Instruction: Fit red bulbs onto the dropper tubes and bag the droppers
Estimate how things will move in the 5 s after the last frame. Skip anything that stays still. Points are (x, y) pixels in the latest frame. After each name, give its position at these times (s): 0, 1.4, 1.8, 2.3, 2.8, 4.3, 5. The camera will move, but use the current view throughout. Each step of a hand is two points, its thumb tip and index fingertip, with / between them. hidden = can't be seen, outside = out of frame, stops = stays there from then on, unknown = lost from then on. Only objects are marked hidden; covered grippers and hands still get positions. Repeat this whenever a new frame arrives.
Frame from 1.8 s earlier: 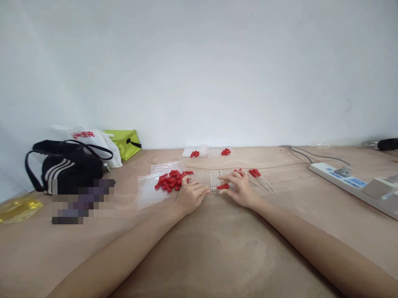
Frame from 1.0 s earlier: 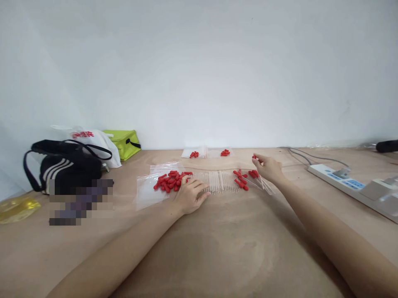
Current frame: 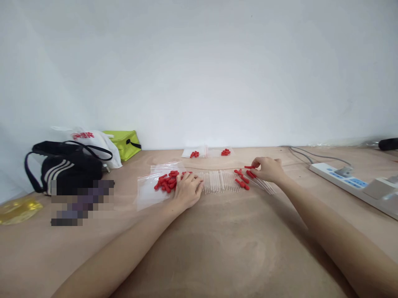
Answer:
red rubber bulb: (249, 167) (221, 187) (219, 187) (218, 189) (218, 191) (221, 191) (254, 150)
clear dropper tube: hidden (198, 187) (203, 188) (205, 189) (207, 191) (208, 192) (258, 168)
left hand: (202, 182)/(203, 183) (198, 185)/(203, 184) (202, 187)/(206, 188) (202, 189)/(207, 190) (198, 190)/(208, 191) (205, 192)/(207, 194) (206, 190)/(208, 183)
right hand: (252, 169)/(252, 169) (221, 189)/(217, 188) (219, 190)/(215, 188) (216, 191)/(213, 189) (216, 193)/(213, 193) (216, 194)/(216, 194) (251, 152)/(248, 143)

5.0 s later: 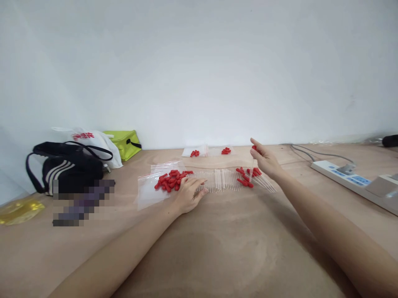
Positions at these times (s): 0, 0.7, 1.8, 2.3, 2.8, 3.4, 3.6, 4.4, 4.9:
red rubber bulb: hidden hidden hidden (245, 168) (227, 196) (227, 195) (228, 190) (219, 188) (219, 189)
clear dropper tube: hidden hidden hidden hidden hidden hidden (214, 171) (202, 187) (206, 189)
left hand: (206, 189)/(208, 182) (206, 190)/(208, 190) (206, 190)/(206, 189) (203, 187)/(204, 183) (218, 177)/(212, 179) (216, 175)/(212, 174) (215, 172)/(212, 176) (200, 188)/(206, 189) (199, 189)/(210, 190)
right hand: (251, 151)/(248, 142) (242, 173)/(248, 176) (244, 171)/(244, 171) (243, 168)/(244, 172) (233, 202)/(228, 199) (223, 197)/(228, 199) (226, 192)/(227, 194) (219, 190)/(213, 189) (218, 191)/(213, 191)

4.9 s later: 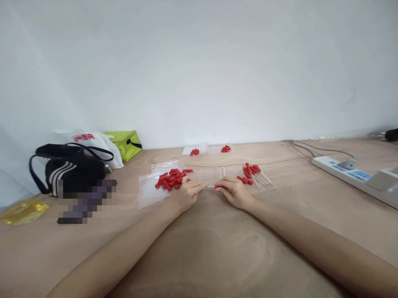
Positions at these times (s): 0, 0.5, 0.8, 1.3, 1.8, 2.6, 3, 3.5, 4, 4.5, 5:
red rubber bulb: (219, 187) (222, 188) (223, 188) (221, 191) (230, 168) (248, 166) hidden hidden hidden hidden hidden
clear dropper tube: (206, 187) (209, 188) (210, 189) (209, 191) (219, 181) (261, 178) hidden hidden hidden hidden hidden
red rubber bulb: hidden hidden hidden hidden hidden hidden (246, 170) (221, 194) (223, 192) (224, 185) (221, 186)
clear dropper tube: hidden hidden hidden hidden hidden hidden hidden hidden hidden (204, 174) (205, 186)
left hand: (199, 187)/(210, 188) (201, 189)/(213, 189) (208, 188)/(208, 188) (208, 190)/(208, 193) (211, 191)/(213, 187) (210, 190)/(210, 191) (207, 188)/(207, 188) (210, 174)/(209, 176) (221, 175)/(217, 174) (207, 173)/(208, 174) (203, 187)/(208, 187)
right hand: (218, 188)/(213, 189) (217, 190)/(216, 190) (219, 191)/(219, 190) (215, 193)/(216, 192) (224, 170)/(222, 166) (248, 165)/(253, 166) (247, 174)/(251, 178) (225, 193)/(227, 195) (221, 195)/(226, 195) (223, 186)/(223, 187) (222, 188)/(216, 186)

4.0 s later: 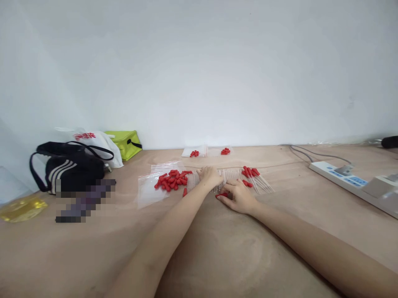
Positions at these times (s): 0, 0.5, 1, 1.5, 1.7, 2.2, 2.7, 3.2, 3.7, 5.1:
red rubber bulb: (222, 195) (223, 187) (220, 188) (220, 190) (220, 191) (219, 194) (222, 191) (220, 194) (221, 178) hidden
clear dropper tube: hidden (204, 175) (204, 188) (207, 190) (208, 191) (207, 193) (209, 192) (207, 194) (211, 188) hidden
left hand: (220, 177)/(216, 176) (207, 175)/(208, 176) (202, 189)/(207, 189) (202, 190)/(208, 191) (202, 190)/(208, 192) (201, 191)/(208, 194) (206, 192)/(207, 193) (205, 193)/(206, 198) (210, 195)/(211, 193) (204, 196)/(198, 182)
right hand: (220, 197)/(224, 198) (222, 189)/(222, 189) (221, 190)/(215, 188) (218, 193)/(213, 191) (217, 192)/(213, 193) (215, 198)/(214, 196) (218, 194)/(217, 193) (214, 198)/(213, 197) (218, 182)/(218, 177) (237, 178)/(238, 179)

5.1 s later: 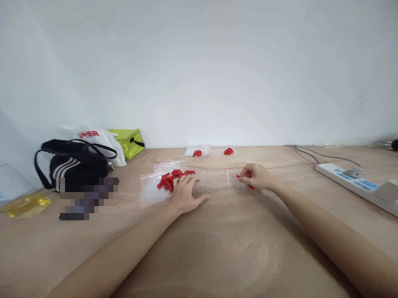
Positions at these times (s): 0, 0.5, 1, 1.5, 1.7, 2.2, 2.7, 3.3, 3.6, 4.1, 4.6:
red rubber bulb: (243, 175) (228, 198) (231, 197) (222, 188) (219, 189) (218, 190) (221, 192) (223, 192) (223, 194) (224, 190) (242, 155)
clear dropper tube: hidden hidden hidden (206, 187) (206, 188) (209, 190) (211, 191) (210, 192) (210, 193) (211, 192) (245, 173)
left hand: (207, 196)/(201, 182) (222, 177)/(217, 177) (228, 173)/(223, 171) (201, 188)/(209, 188) (203, 187)/(209, 188) (201, 189)/(212, 192) (203, 191)/(213, 193) (206, 192)/(207, 195) (207, 193)/(208, 197) (208, 192)/(209, 195) (209, 193)/(210, 190)
right hand: (241, 179)/(242, 180) (228, 201)/(231, 201) (232, 201)/(233, 200) (222, 191)/(219, 188) (219, 191)/(217, 188) (219, 192)/(213, 192) (219, 195)/(215, 194) (220, 195)/(220, 194) (219, 197)/(219, 196) (219, 196)/(217, 185) (239, 160)/(239, 156)

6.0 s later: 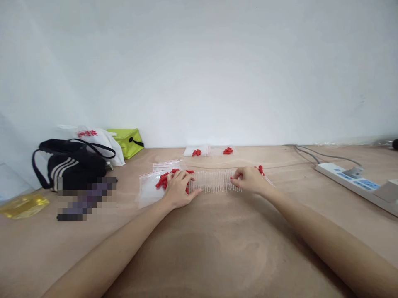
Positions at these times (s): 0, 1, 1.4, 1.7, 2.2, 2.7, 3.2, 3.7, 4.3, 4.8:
red rubber bulb: (236, 177) (223, 193) (223, 194) (224, 194) (221, 189) (221, 190) (219, 193) (218, 194) (223, 191) (221, 196)
clear dropper tube: hidden hidden hidden (192, 178) (206, 189) (206, 190) (209, 192) (210, 193) (210, 191) (210, 195)
left hand: (199, 190)/(194, 182) (191, 184)/(188, 186) (193, 182)/(187, 184) (193, 179)/(189, 184) (204, 189)/(205, 191) (203, 190)/(206, 192) (199, 192)/(210, 192) (198, 194)/(210, 194) (207, 191)/(207, 192) (209, 194)/(208, 198)
right hand: (234, 180)/(236, 183) (220, 193)/(223, 196) (220, 193)/(224, 195) (220, 193)/(223, 195) (219, 191)/(221, 192) (220, 191)/(219, 192) (220, 194)/(214, 193) (219, 196)/(213, 195) (220, 194)/(219, 192) (217, 197)/(217, 197)

